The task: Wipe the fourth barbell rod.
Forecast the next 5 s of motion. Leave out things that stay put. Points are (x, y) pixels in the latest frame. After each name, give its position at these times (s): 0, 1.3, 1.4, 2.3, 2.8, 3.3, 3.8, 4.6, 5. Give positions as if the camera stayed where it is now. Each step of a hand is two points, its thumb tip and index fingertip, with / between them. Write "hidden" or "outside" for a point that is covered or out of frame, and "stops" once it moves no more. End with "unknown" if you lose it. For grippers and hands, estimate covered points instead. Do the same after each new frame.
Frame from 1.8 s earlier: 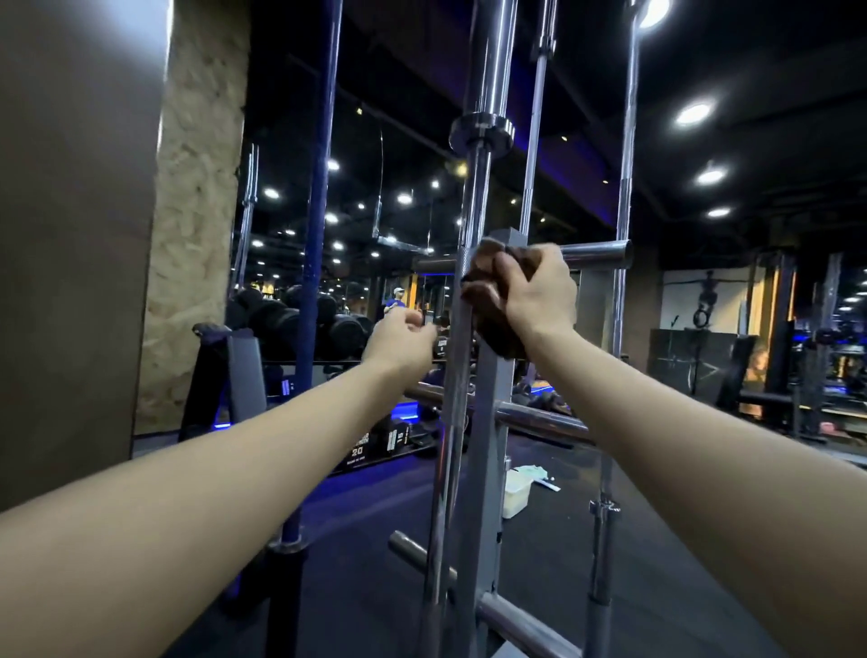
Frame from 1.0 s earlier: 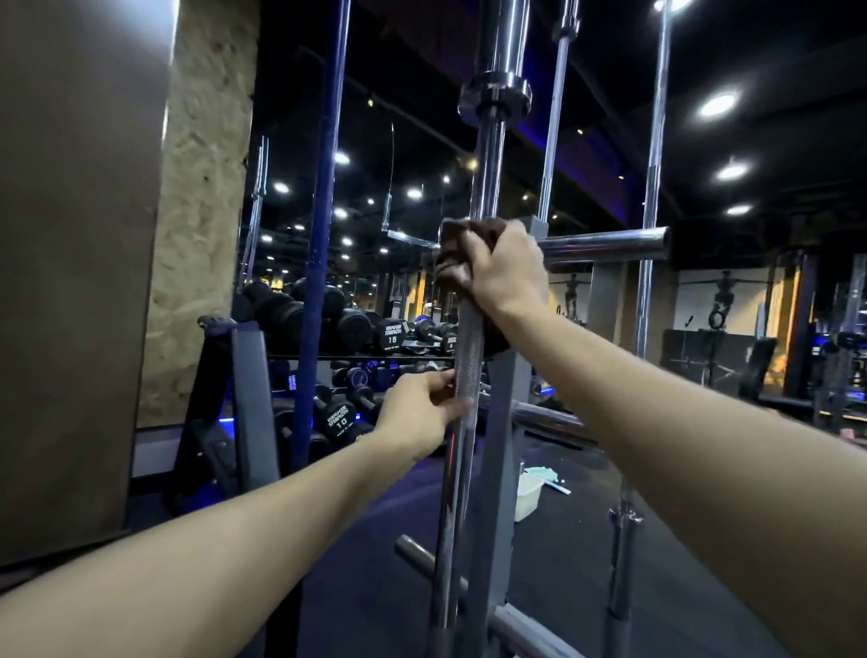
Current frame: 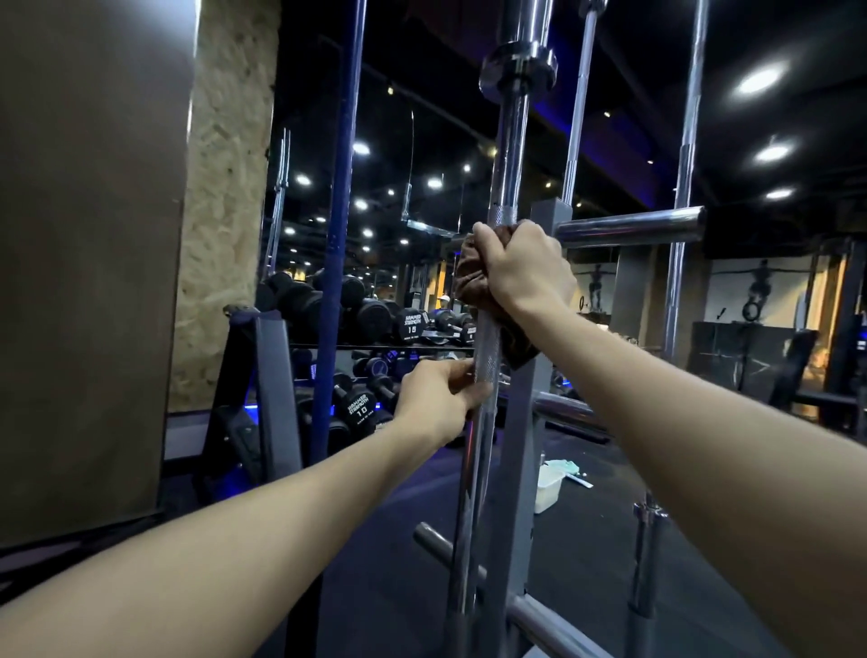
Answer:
brown cleaning cloth: (485, 282) (480, 337) (482, 360) (475, 356) (476, 392) (466, 505) (465, 441) (457, 577) (460, 525)
left hand: (489, 386)/(486, 366) (479, 395)/(483, 392) (478, 409)/(478, 409) (470, 460)/(469, 445) (473, 488)/(469, 478) (436, 538)/(452, 537) (429, 496)/(434, 516) (441, 594)/(457, 603) (443, 601)/(459, 596)
right hand: (482, 216)/(505, 240) (466, 294)/(492, 297) (464, 318)/(489, 326) (456, 318)/(478, 322) (456, 354)/(478, 363) (444, 464)/(470, 466) (447, 396)/(469, 400) (440, 529)/(462, 554) (444, 474)/(466, 501)

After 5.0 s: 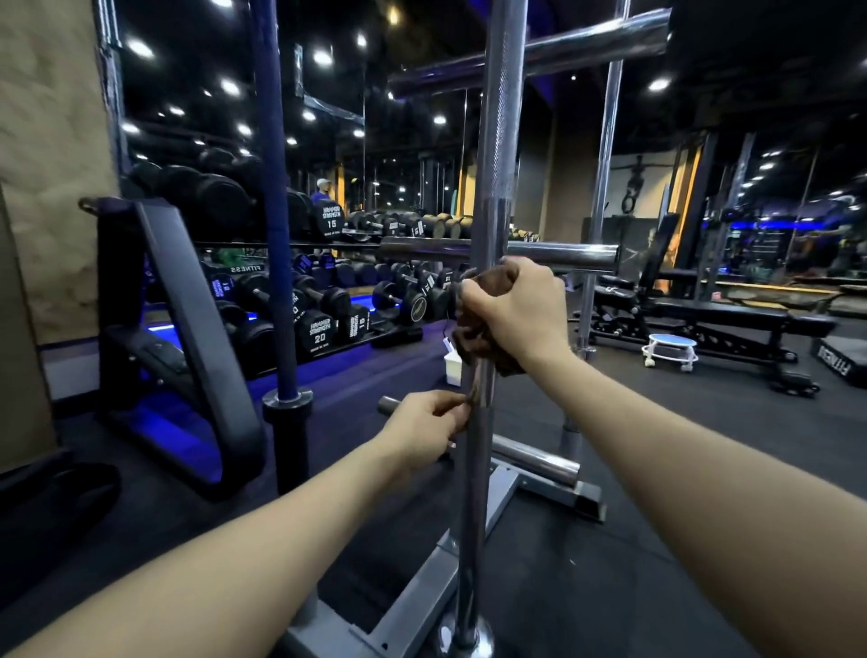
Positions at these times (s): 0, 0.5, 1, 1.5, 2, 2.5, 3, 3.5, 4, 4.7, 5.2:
brown cleaning cloth: (485, 322) (487, 338) (483, 390) (482, 425) (479, 436) (475, 449) (472, 466) (472, 447) (471, 453) (475, 486) (474, 485)
left hand: (463, 406)/(474, 402) (460, 436)/(471, 435) (466, 455)/(480, 449) (471, 457)/(483, 458) (464, 471)/(480, 470) (467, 481)/(481, 468) (459, 499)/(480, 480) (460, 500)/(473, 481) (459, 510)/(468, 492) (465, 518)/(478, 503) (468, 509)/(476, 507)
right hand: (461, 278)/(491, 295) (461, 302)/(484, 312) (462, 347)/(481, 359) (460, 381)/(481, 394) (459, 402)/(477, 410) (456, 413)/(474, 419) (451, 425)/(476, 436) (455, 408)/(480, 421) (459, 410)/(480, 424) (460, 443)/(484, 453) (456, 440)/(482, 429)

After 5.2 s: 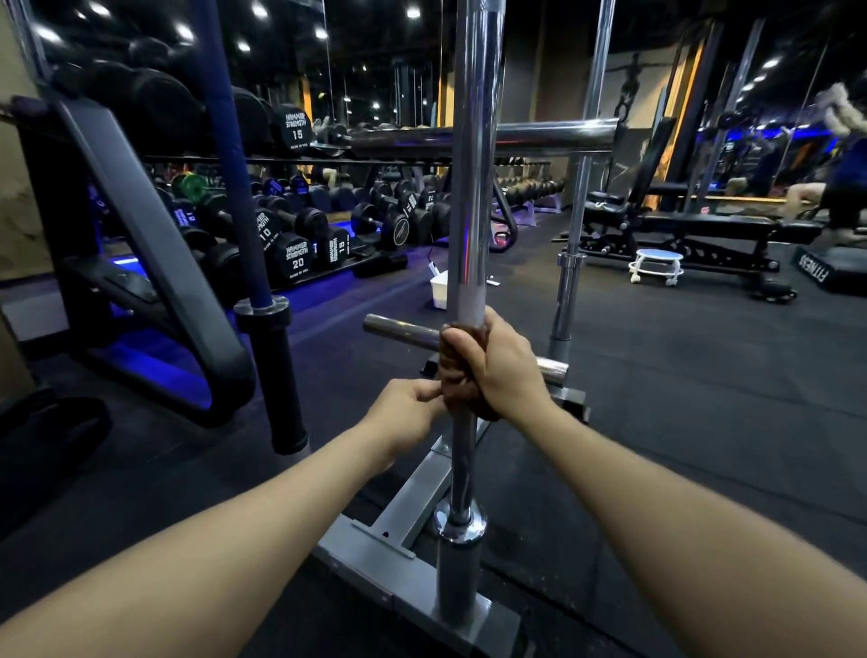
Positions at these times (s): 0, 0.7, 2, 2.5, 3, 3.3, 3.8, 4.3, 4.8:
brown cleaning cloth: (463, 373) (482, 396) (527, 218) (465, 248) (460, 312) (450, 223) (456, 346) (459, 378) (454, 398)
left hand: (458, 396)/(466, 395) (461, 404)/(470, 405) (458, 156)/(464, 188) (444, 284)/(453, 274) (442, 352)/(456, 338) (446, 359)/(461, 336) (454, 396)/(462, 373) (436, 429)/(455, 416) (442, 444)/(448, 433)
right hand: (443, 327)/(471, 319) (456, 343)/(478, 358) (551, 184)/(560, 153) (454, 205)/(471, 198) (449, 271)/(463, 263) (462, 154)/(477, 158) (451, 298)/(472, 290) (443, 335)/(474, 337) (442, 352)/(470, 355)

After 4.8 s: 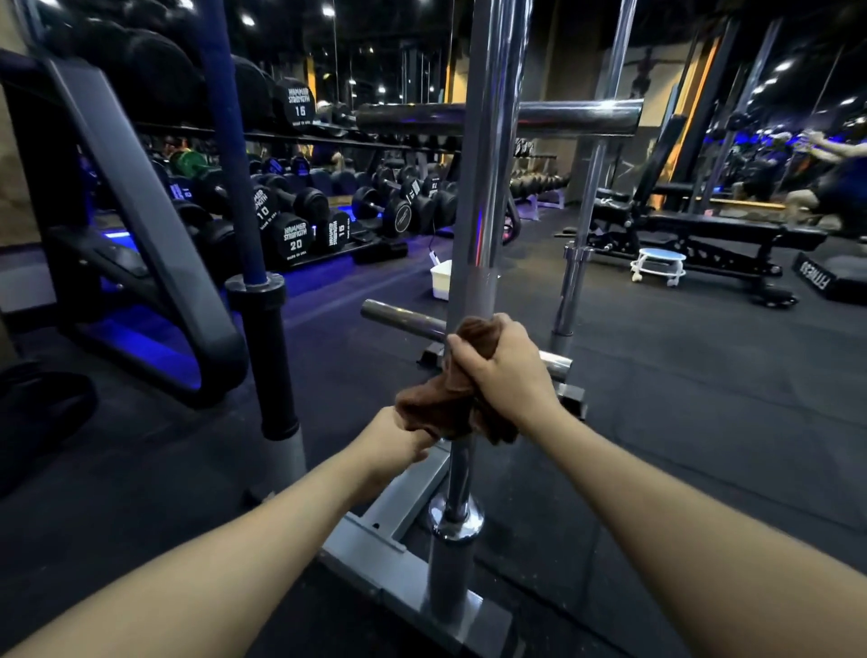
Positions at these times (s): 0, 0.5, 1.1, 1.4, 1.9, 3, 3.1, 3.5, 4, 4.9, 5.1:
brown cleaning cloth: (457, 389) (463, 394) (461, 386) (456, 339) (455, 320) (458, 384) (459, 405) (455, 360) (458, 367) (455, 460) (448, 390)
left hand: (440, 438)/(448, 426) (458, 427)/(455, 428) (460, 420)/(456, 414) (452, 380)/(465, 365) (430, 377)/(448, 357) (495, 213)/(485, 224) (497, 214)/(486, 223) (497, 213)/(481, 225) (501, 213)/(482, 226) (487, 312)/(480, 314) (487, 310)/(482, 311)
right hand: (446, 340)/(476, 345) (448, 350)/(484, 349) (451, 327)/(488, 326) (456, 282)/(482, 280) (448, 252)/(481, 249) (439, 346)/(487, 321) (436, 369)/(487, 346) (443, 314)/(494, 293) (440, 316)/(491, 300) (432, 413)/(485, 403) (445, 351)/(498, 331)

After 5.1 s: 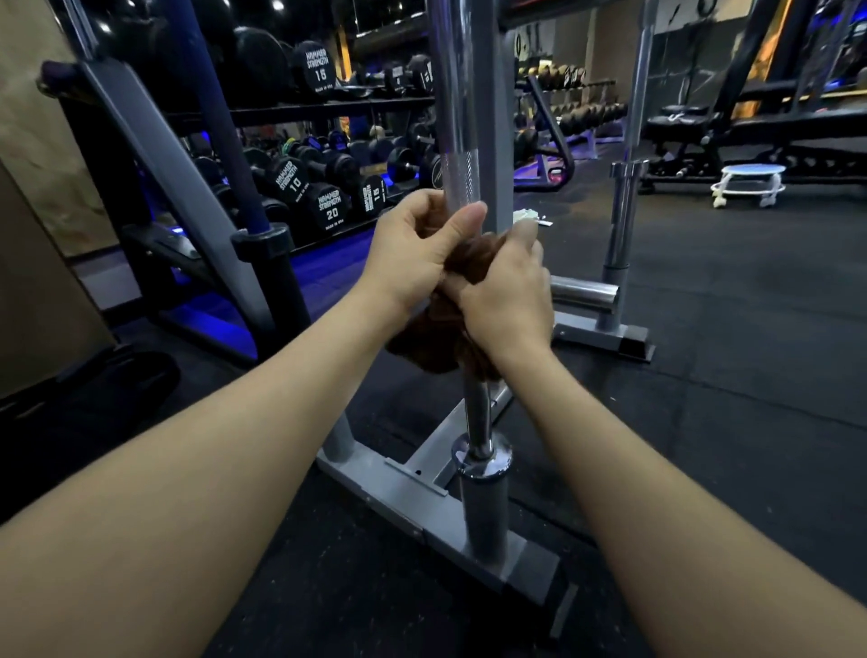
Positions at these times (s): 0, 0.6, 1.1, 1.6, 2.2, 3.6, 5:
brown cleaning cloth: (447, 312) (451, 353) (450, 352) (448, 364) (458, 380) (535, 400) (443, 240)
left hand: (476, 209)/(469, 211) (478, 207)/(468, 208) (479, 208)/(469, 209) (479, 208)/(469, 208) (481, 206)/(468, 208) (526, 377)/(470, 381) (457, 357)/(462, 328)
right hand: (437, 267)/(500, 240) (430, 304)/(494, 297) (434, 304)/(496, 287) (435, 318)/(494, 303) (435, 347)/(494, 334) (543, 379)/(531, 360) (418, 270)/(439, 222)

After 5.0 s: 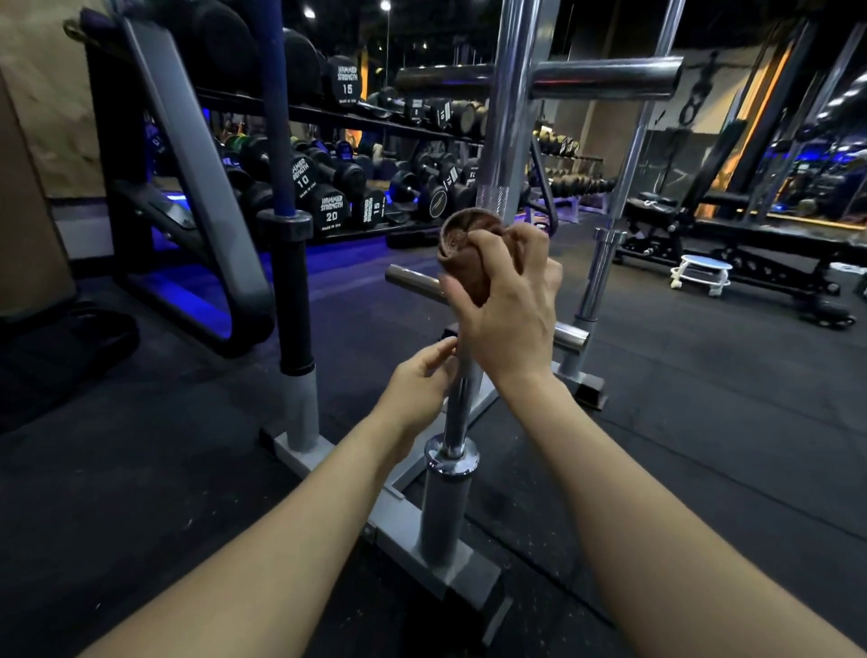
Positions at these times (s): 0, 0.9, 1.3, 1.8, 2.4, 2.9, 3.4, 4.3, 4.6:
brown cleaning cloth: (470, 254) (467, 285) (462, 333) (459, 348) (466, 352) (466, 382) (470, 442) (492, 480) (493, 469)
left hand: (457, 357)/(464, 334) (446, 386)/(461, 360) (445, 409)/(459, 382) (442, 421)/(457, 394) (440, 430)/(456, 402) (436, 443)/(453, 419) (447, 481)/(439, 428) stops
right hand: (445, 274)/(469, 238) (446, 303)/(464, 270) (442, 347)/(469, 296) (440, 363)/(456, 337) (446, 365)/(464, 340) (444, 401)/(462, 377) (453, 470)/(447, 439) (476, 479)/(464, 452) (478, 453)/(477, 431)

